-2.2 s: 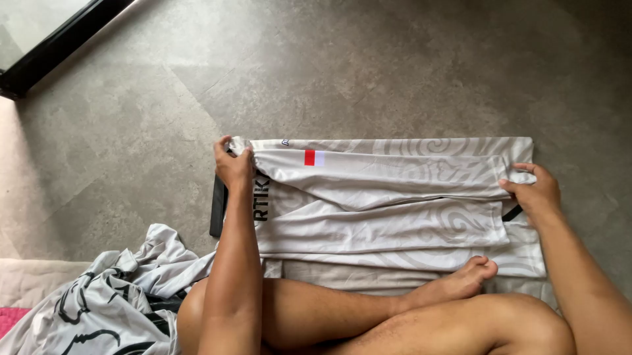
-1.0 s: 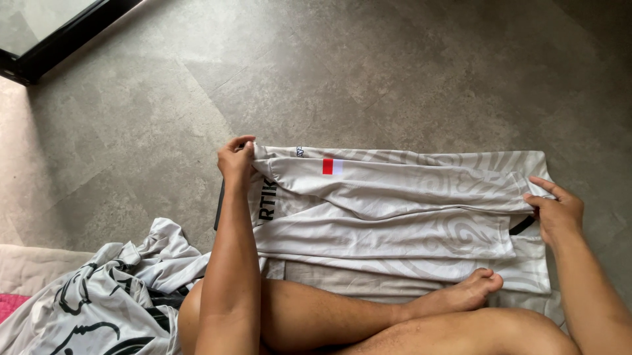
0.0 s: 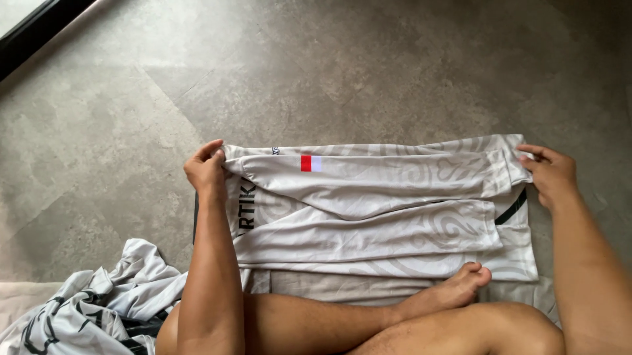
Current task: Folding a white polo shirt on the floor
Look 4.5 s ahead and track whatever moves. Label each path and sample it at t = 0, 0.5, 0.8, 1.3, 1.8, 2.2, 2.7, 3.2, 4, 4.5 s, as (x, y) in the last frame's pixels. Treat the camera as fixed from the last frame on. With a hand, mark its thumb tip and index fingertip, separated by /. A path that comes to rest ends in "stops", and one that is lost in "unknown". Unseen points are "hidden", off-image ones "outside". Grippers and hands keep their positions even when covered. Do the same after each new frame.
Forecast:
left hand: (222, 152)/(221, 142) (230, 154)/(232, 147) (232, 150)/(224, 137) (226, 145)/(222, 135) (218, 145)/(216, 134) (212, 142)/(220, 143) (221, 147)/(207, 141) (239, 160)/(241, 158) (240, 158)/(238, 153) (238, 152)/(235, 149)
right hand: (517, 159)/(520, 146) (528, 168)/(527, 150) (525, 165)/(529, 146) (520, 167)/(522, 152) (487, 166)/(499, 141) (475, 168)/(491, 143) (470, 170)/(492, 145) (489, 166)/(493, 161) (518, 156)/(515, 152) (506, 161)/(506, 147)

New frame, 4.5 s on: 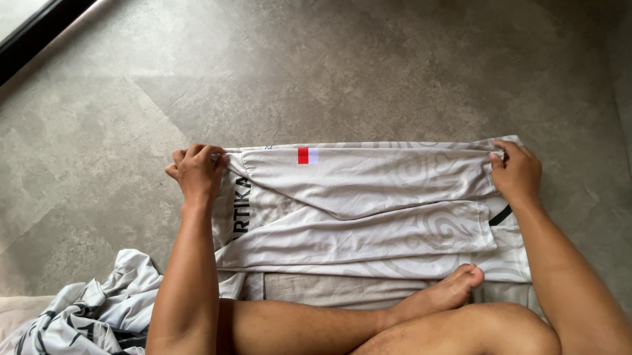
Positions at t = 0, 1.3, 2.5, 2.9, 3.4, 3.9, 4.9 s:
left hand: (226, 157)/(223, 153) (218, 150)/(216, 152) (214, 151)/(216, 152) (215, 152)/(210, 151) (215, 151)/(210, 151) (215, 151)/(210, 152) (196, 146)/(207, 146)
right hand: (494, 156)/(494, 142) (508, 153)/(514, 132) (524, 176)/(528, 184) (513, 163)/(532, 143) (496, 159)/(499, 146) (488, 162)/(494, 155) (444, 169)/(457, 140)

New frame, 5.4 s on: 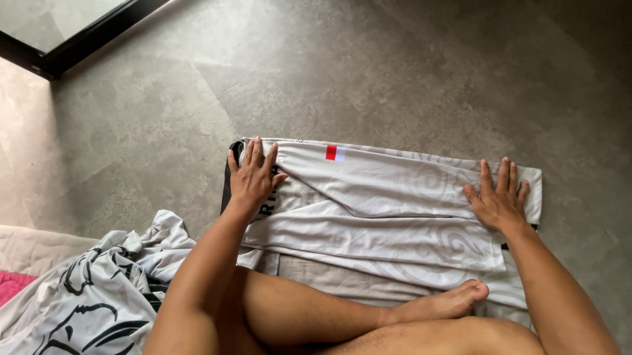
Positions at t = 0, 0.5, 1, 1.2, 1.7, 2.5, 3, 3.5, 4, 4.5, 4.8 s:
white long-sleeved polo shirt with black collar: (383, 213) (383, 214) (378, 207) (376, 194) stops
left hand: (287, 174)/(274, 144) (293, 169)/(276, 139) (297, 164)/(278, 135) (296, 154)/(276, 127) (297, 153)/(275, 127) (290, 208)/(287, 191) (291, 214)/(288, 200) (291, 216)/(290, 201) (287, 218)/(288, 206) (289, 208)/(292, 201) (288, 204)/(300, 196)
right hand: (466, 186)/(485, 160) (467, 187)/(488, 162) (469, 182)/(489, 157) (468, 163)/(486, 138) (473, 162)/(505, 133) (486, 220)/(495, 202) (482, 231)/(491, 215) (490, 239)/(490, 225) (513, 239)/(497, 218) (525, 235)/(515, 218) (527, 235)/(518, 216)

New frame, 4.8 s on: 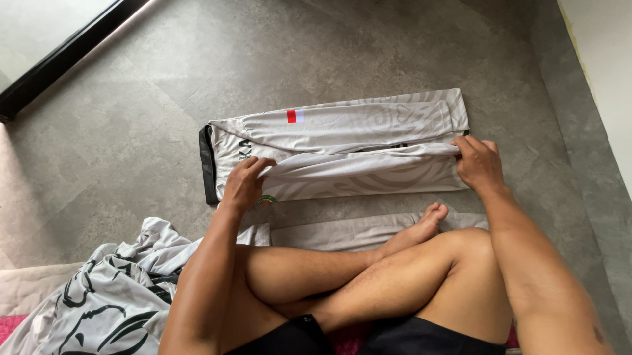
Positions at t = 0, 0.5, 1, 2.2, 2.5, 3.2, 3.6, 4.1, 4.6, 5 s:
left hand: (265, 175)/(274, 164) (268, 177)/(267, 155) (282, 167)/(281, 163) (316, 212)/(321, 170) (321, 198)/(326, 188) (144, 152)/(163, 146) (128, 186)/(93, 199) (266, 225)/(255, 196) (249, 212)/(252, 191) (252, 202)/(257, 201)
right hand: (465, 159)/(455, 145) (448, 156)/(442, 143) (436, 154)/(435, 147) (365, 184)/(358, 179) (343, 207)/(329, 195) (427, 159)/(429, 156) (437, 169)/(439, 164) (445, 171)/(449, 164) (456, 162)/(462, 162) (453, 160)/(457, 160)

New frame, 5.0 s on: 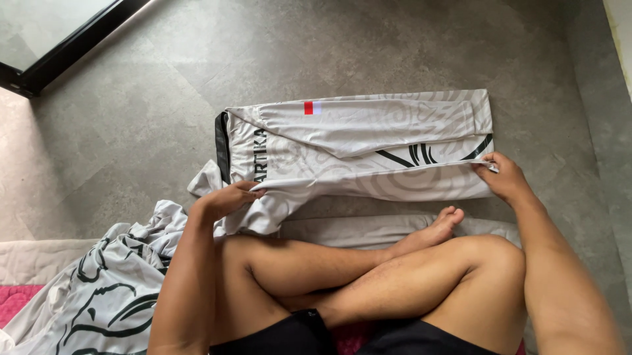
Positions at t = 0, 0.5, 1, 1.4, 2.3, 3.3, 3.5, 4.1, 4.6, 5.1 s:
left hand: (264, 194)/(269, 193) (265, 201)/(263, 206) (257, 191)/(253, 184) (272, 144)/(251, 112) (213, 152)/(222, 153) (238, 200)/(231, 197) (234, 196)/(230, 193) (227, 202)/(229, 195) (236, 194)/(225, 199) (233, 198)/(226, 198)
right hand: (474, 165)/(478, 165) (482, 166)/(474, 168) (483, 163)/(484, 156) (478, 146)/(493, 122) (474, 156)/(472, 148) (480, 169)/(508, 151) (490, 176)/(501, 169) (502, 176)/(513, 174) (493, 170)/(497, 173) (496, 173)/(501, 178)

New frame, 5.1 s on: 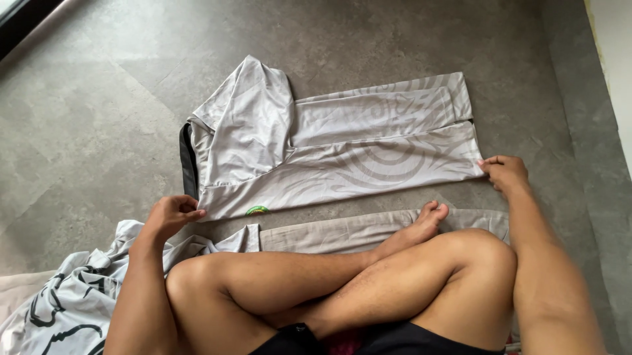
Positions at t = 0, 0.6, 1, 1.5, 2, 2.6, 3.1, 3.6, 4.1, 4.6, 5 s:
white long-sleeved polo shirt with black collar: (332, 149) (332, 148) (330, 146) (329, 147) (333, 146) (339, 148) (339, 148) (330, 150) (326, 151) (323, 142) (319, 145)
left hand: (204, 213)/(197, 214) (220, 156)/(206, 145) (211, 151)/(205, 150) (213, 152)/(206, 149) (216, 184)/(205, 195) (206, 218)/(201, 223) (200, 214)/(191, 220) (235, 204)/(222, 204) (239, 189)/(239, 189) (242, 186)/(245, 189) (241, 183)/(244, 187)
right hand: (477, 162)/(482, 166) (460, 139)/(454, 123) (462, 119)/(467, 110) (460, 126)/(462, 115) (452, 134)/(454, 139) (474, 163)/(488, 160) (478, 168)/(484, 170) (450, 138)/(455, 122) (283, 120)/(272, 99) (236, 74)/(231, 67) (270, 191)/(261, 184)

